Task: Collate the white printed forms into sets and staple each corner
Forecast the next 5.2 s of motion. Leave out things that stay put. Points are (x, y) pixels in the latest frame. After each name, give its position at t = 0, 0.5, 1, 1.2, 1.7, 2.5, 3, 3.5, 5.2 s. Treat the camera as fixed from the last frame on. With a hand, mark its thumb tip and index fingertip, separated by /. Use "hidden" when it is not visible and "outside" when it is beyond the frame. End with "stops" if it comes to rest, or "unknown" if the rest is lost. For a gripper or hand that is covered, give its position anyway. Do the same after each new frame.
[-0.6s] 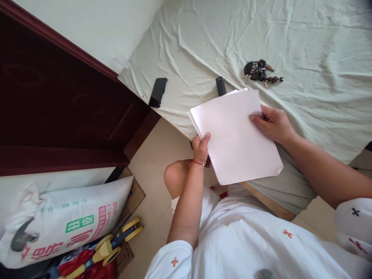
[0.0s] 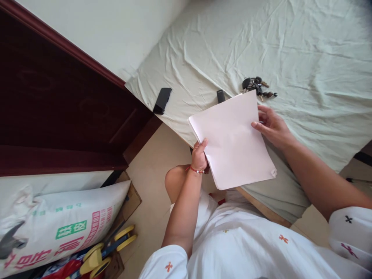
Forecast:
stack of white printed forms: (232, 140) (246, 149) (213, 122) (208, 117) (245, 122) (241, 138) (245, 146) (250, 163) (252, 153)
white sheet with folded corner: (233, 140) (246, 148) (213, 124) (208, 118) (245, 124) (241, 138) (245, 146) (250, 163) (252, 154)
left hand: (209, 139)/(210, 136) (222, 143)/(224, 140) (189, 134)/(198, 130) (188, 133)/(199, 129) (198, 140)/(187, 124) (206, 147)/(208, 142) (206, 148)/(211, 145) (206, 149)/(206, 139) (211, 155)/(208, 148)
right hand: (252, 123)/(254, 108) (256, 127)/(251, 124) (272, 117)/(250, 118) (253, 126)/(241, 120) (272, 129)/(272, 121) (268, 131)/(264, 130) (271, 138)/(265, 139) (274, 148)/(272, 149) (279, 148)/(280, 139)

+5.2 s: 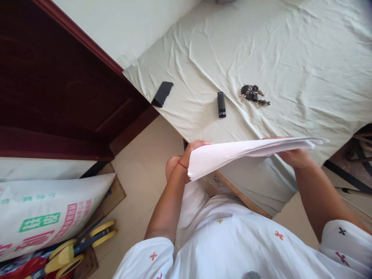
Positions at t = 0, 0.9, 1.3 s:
stack of white printed forms: (244, 151) (238, 146) (244, 163)
white sheet with folded corner: (244, 153) (238, 146) (244, 163)
left hand: (207, 150)/(205, 144) (215, 147)/(212, 142) (229, 152)/(224, 143)
right hand: (267, 149)/(269, 141) (273, 152)/(275, 148) (239, 128)/(225, 120)

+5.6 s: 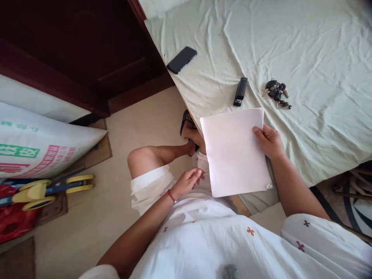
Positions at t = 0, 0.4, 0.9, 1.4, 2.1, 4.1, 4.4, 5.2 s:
stack of white printed forms: (235, 153) (236, 151) (238, 151) (240, 152) (232, 162) (229, 155) (217, 154) (231, 151)
white sheet with folded corner: (235, 153) (236, 151) (238, 151) (240, 152) (245, 145) hidden (265, 130) (254, 138)
left hand: (203, 170)/(204, 178) (218, 171)/(214, 177) (219, 176)/(214, 182) (221, 181)/(216, 192) (215, 175)/(219, 178) (208, 166)/(211, 165) (210, 169)/(213, 163) (214, 174)/(217, 172)
right hand: (252, 129)/(251, 135) (254, 130)/(256, 138) (257, 128)/(257, 137) (254, 131)/(256, 130) (264, 124)/(268, 133) unknown

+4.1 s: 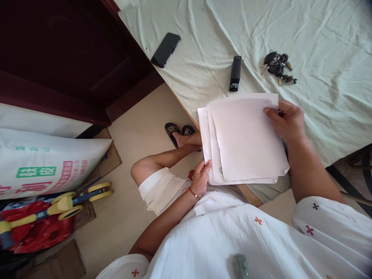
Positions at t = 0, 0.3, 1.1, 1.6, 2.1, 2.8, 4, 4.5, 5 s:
stack of white printed forms: (232, 146) (220, 146) (234, 142) (227, 145) (230, 144) (229, 145) (233, 143) stops
white sheet with folded corner: hidden (268, 112) (257, 123) (251, 129) (249, 133) (251, 134) (348, 120) (329, 121) (306, 123)
left hand: (211, 161)/(215, 158) (214, 164)/(217, 157) (219, 168)/(222, 165) (220, 168)/(221, 165) (223, 171)/(222, 165) (221, 170)/(221, 164) (215, 167)/(219, 167) stops

